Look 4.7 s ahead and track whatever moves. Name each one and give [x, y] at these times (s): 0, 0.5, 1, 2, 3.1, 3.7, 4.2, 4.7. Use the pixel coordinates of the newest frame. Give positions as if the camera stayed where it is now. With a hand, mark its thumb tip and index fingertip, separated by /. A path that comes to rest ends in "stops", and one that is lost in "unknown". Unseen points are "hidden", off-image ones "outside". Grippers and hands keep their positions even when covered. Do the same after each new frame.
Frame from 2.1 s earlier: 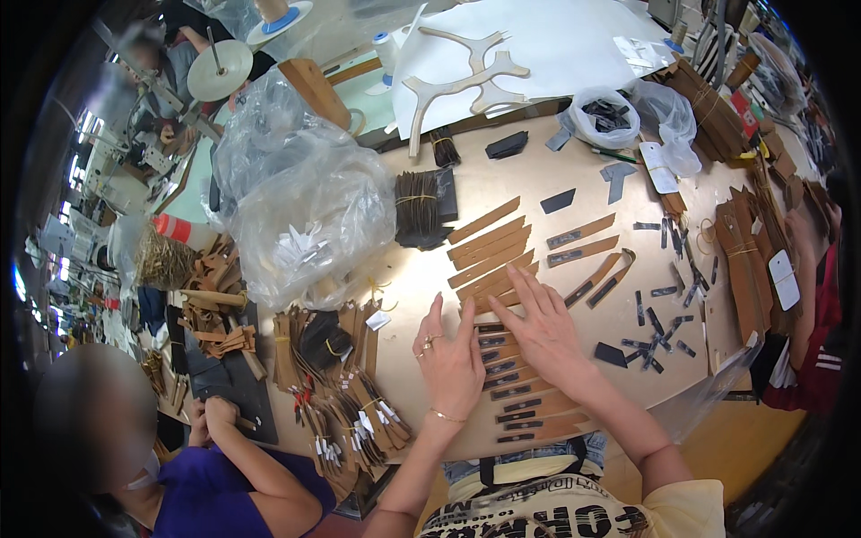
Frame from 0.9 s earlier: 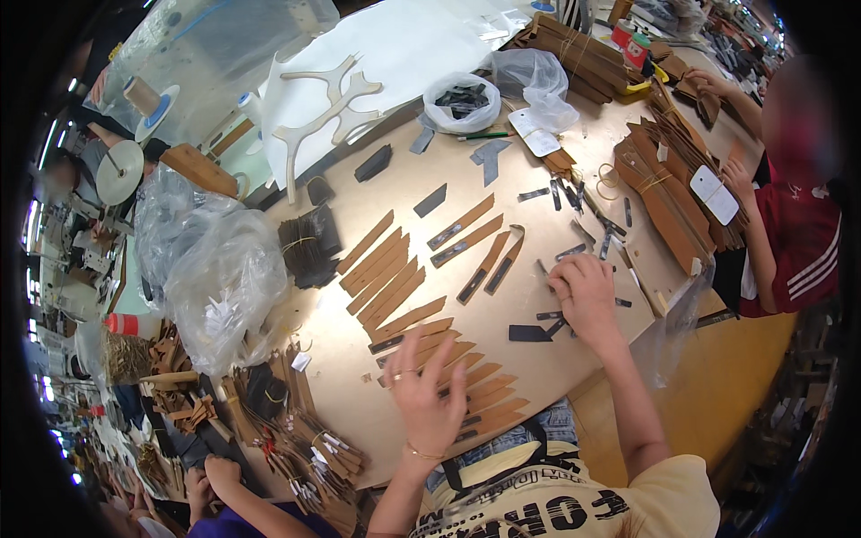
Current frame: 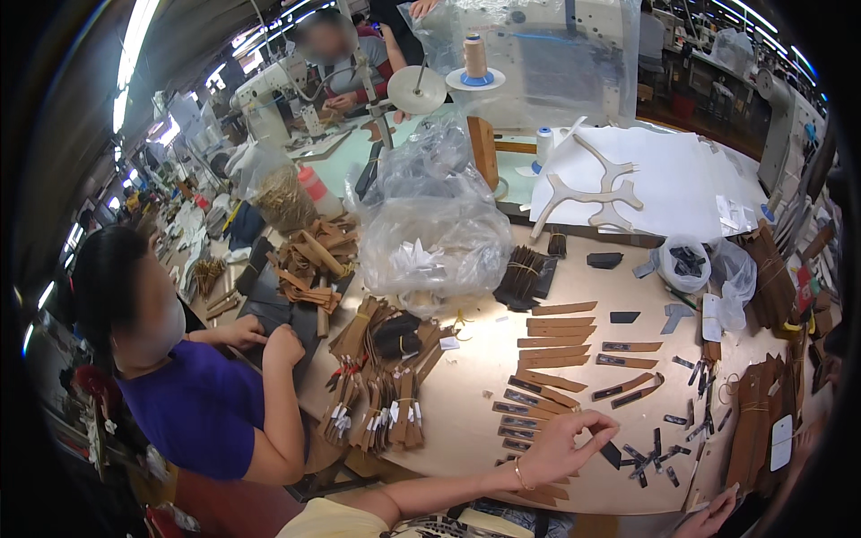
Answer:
small black adhesive strip: hidden hidden hidden [613, 435] [621, 445] [590, 408] [561, 375] [553, 386]
left hand: [613, 434]/[617, 422] [600, 428]/[609, 424] [638, 454]/[642, 404] [600, 447]/[593, 452] [588, 456]/[618, 435] [613, 434]/[624, 404] [559, 386]/[557, 365] [545, 410]/[544, 381]
right hand: [727, 485]/[742, 476] [627, 426]/[626, 432] [669, 470]/[669, 465] [625, 437]/[629, 439] [620, 453]/[629, 437] [630, 438]/[633, 428] [700, 516]/[731, 489] [554, 406]/[561, 401]

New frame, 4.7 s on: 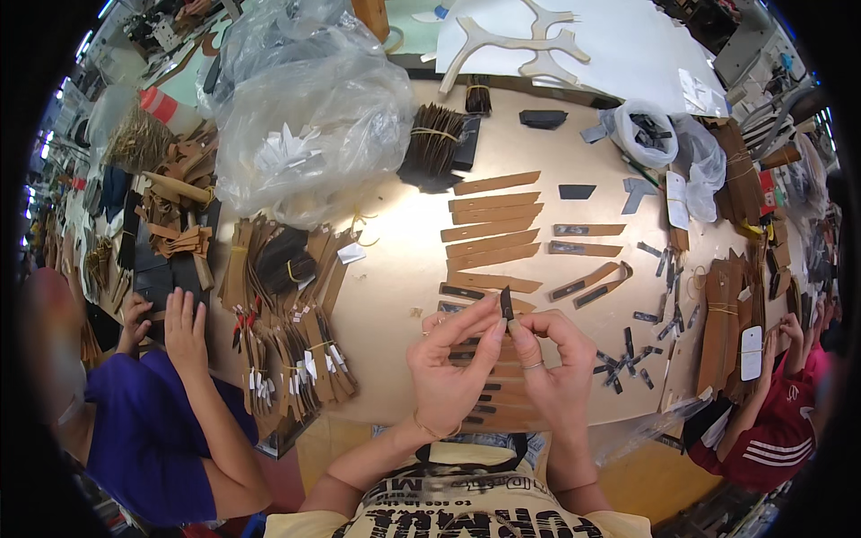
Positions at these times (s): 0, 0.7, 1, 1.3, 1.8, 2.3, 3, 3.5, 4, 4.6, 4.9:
small black adhesive strip: [506, 304] [481, 310] [506, 327] [468, 313] [483, 330] [473, 276] [472, 275] [473, 275] [467, 276] [478, 279] [470, 284]
left hand: [499, 332]/[490, 293] [483, 326]/[480, 315] [497, 342]/[493, 331] [468, 327]/[466, 322] [477, 336]/[475, 326] [462, 290]/[460, 278] [462, 286]/[455, 271] [462, 288]/[452, 269] [440, 292]/[449, 264] [426, 309]/[453, 283] [416, 318]/[439, 288]
right hand: [510, 329]/[518, 320] [529, 338]/[538, 329] [514, 342]/[516, 334] [560, 333]/[562, 330] [506, 346]/[509, 337] [491, 297]/[503, 299] [490, 294]/[499, 300] [489, 293]/[501, 299] [486, 295]/[494, 295] [520, 315]/[513, 287] [501, 323]/[492, 292]

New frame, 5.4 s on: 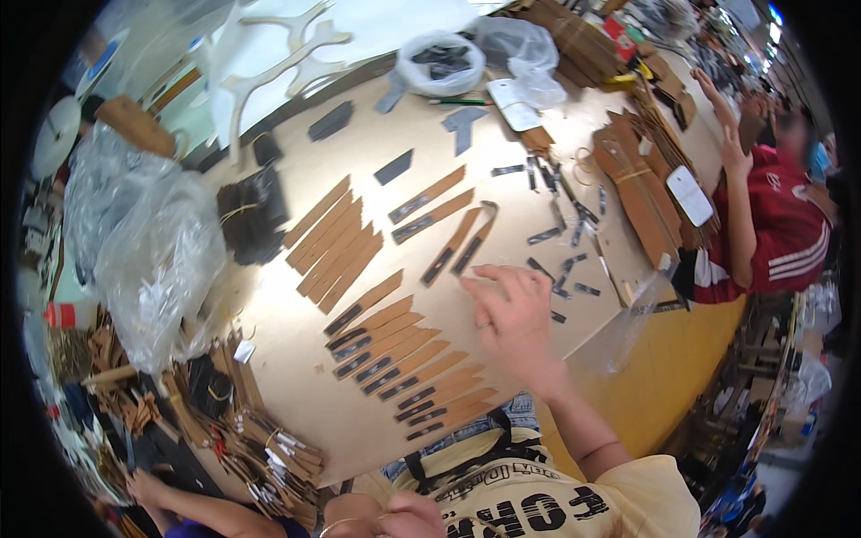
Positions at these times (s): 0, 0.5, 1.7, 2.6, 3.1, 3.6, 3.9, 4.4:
small black adhesive strip: [540, 268] [536, 267] [558, 238] [402, 277] [354, 351] [341, 311] [334, 297] [334, 290]
left hand: outside outside [557, 247]/[550, 231] [392, 305]/[417, 300] [347, 350]/[369, 334] [347, 322]/[341, 310] [345, 314]/[339, 307] [344, 305]/[335, 303]
right hand: [484, 308]/[469, 280] [542, 278]/[543, 270] [564, 251]/[565, 238] [474, 277]/[458, 244] [380, 346]/[379, 331] [370, 313]/[352, 283] [367, 293]/[354, 260] [369, 288]/[372, 255]

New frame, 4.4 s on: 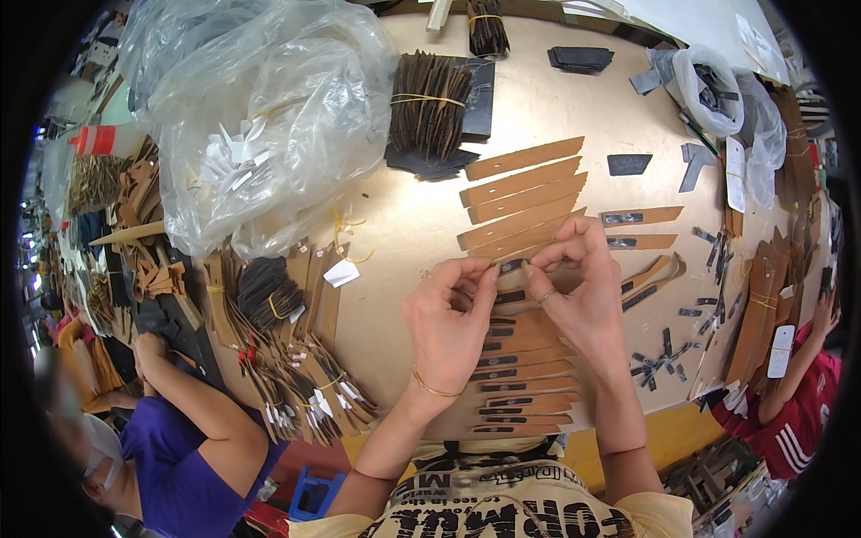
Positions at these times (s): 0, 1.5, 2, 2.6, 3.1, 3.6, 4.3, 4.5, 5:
small black adhesive strip: hidden hidden hidden [729, 300] [730, 338] [725, 343] [607, 369] [546, 379] [509, 270]
left hand: [492, 272]/[484, 264] [459, 297]/[482, 263] [428, 287]/[445, 256] [596, 358]/[623, 340] [676, 341]/[695, 335] [683, 331]/[688, 325] [548, 350]/[557, 342] [504, 359]/[515, 343] [493, 269]/[495, 266]
right hand: [531, 270]/[557, 238] [561, 277]/[537, 245] [705, 278]/[711, 271] [716, 295]/[705, 287] [699, 344]/[694, 334] [693, 348]/[693, 341] [608, 339]/[588, 319] [557, 346]/[543, 317] [527, 265]/[533, 220]

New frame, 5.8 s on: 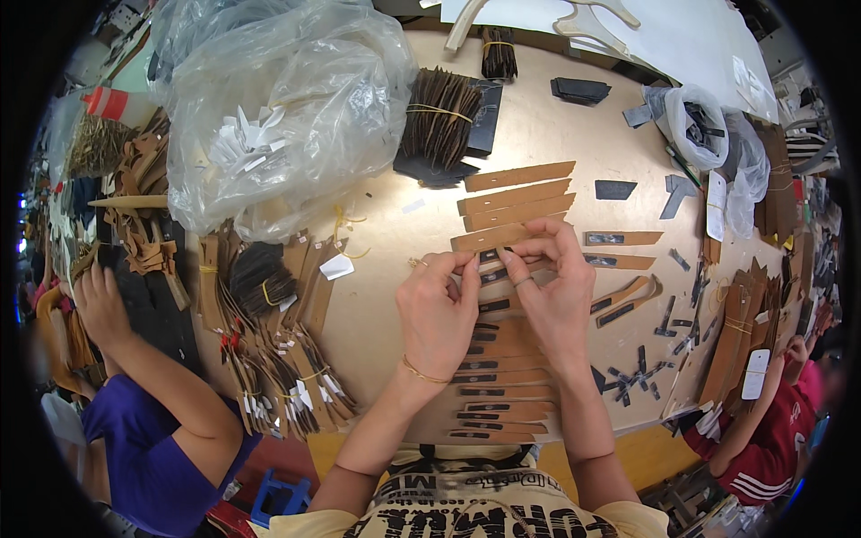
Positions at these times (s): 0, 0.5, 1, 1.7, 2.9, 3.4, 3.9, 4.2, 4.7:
small black adhesive strip: hidden hidden [675, 316] [671, 310] [629, 325] [502, 288] [484, 242] stops
left hand: [474, 264]/[468, 261] [474, 264]/[471, 260] [454, 280]/[469, 262] [464, 306]/[479, 284] [521, 327]/[522, 309] [475, 282]/[467, 274] [463, 232]/[454, 235] stops
right hand: [509, 254]/[527, 226] [505, 255]/[528, 232] [524, 278]/[510, 243] [654, 320]/[659, 316] [618, 322]/[623, 312] [505, 293]/[511, 281] [499, 239]/[505, 236] stops

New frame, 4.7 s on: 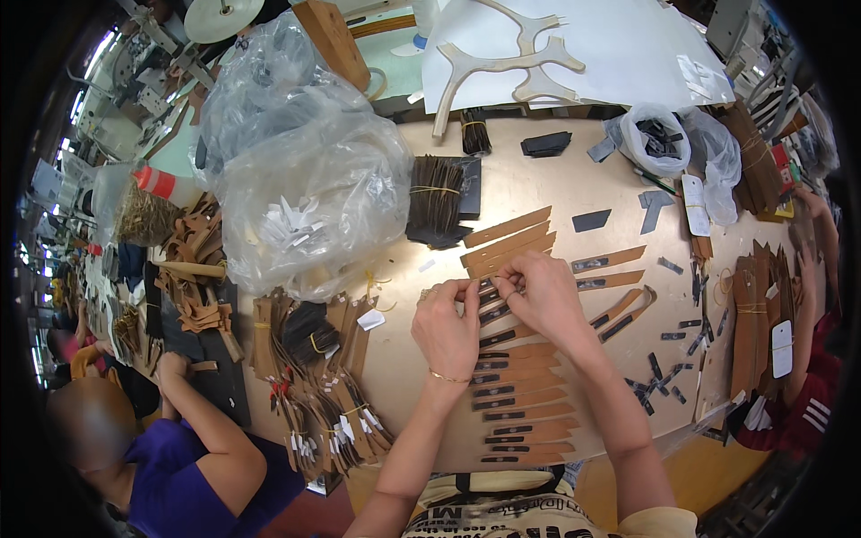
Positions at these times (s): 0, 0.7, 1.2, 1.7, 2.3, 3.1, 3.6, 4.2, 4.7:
small black adhesive strip: [490, 299] [490, 299] [514, 290] stops
small black adhesive strip: hidden hidden [693, 324] [695, 322] [697, 320] [506, 341] [496, 270] [495, 259] [492, 263]
left hand: [472, 283]/[466, 288] [457, 318]/[471, 289] [443, 308]/[456, 288] [468, 305]/[469, 278] [536, 352]/[546, 328] [496, 325]/[501, 320] [482, 269]/[485, 270] [480, 268]/[477, 267] [480, 269]/[477, 268]
right hand: [500, 280]/[509, 277] [503, 287]/[502, 273] [567, 291]/[564, 266] [653, 266]/[656, 255] [687, 318]/[696, 318] [518, 341]/[519, 293] [510, 274]/[509, 257] [512, 252]/[519, 247] [504, 262]/[512, 259]

